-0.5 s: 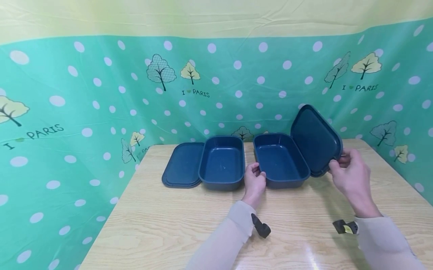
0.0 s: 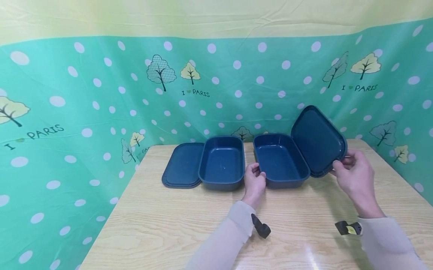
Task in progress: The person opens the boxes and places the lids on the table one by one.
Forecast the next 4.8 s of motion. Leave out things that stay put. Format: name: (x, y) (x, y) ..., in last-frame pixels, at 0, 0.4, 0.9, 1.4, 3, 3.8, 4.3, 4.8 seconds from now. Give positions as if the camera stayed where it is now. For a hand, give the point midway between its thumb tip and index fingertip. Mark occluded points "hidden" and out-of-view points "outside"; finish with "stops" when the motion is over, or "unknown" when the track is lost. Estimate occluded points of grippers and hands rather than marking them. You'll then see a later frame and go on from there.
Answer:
dark blue plastic lid: (318, 141) (320, 141) (323, 142) (324, 143) (328, 147) (328, 150) (330, 152) (330, 155)
right hand: (341, 158) (342, 159) (343, 161) (345, 162) (349, 166) (350, 168) (351, 170) (349, 172)

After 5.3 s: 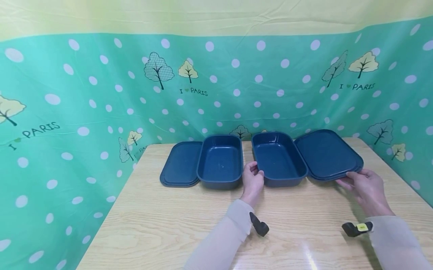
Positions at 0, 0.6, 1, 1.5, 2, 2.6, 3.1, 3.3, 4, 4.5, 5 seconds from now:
right hand: (347, 172) (351, 173) (353, 175) (355, 176) (357, 177) (356, 181) (357, 182) stops

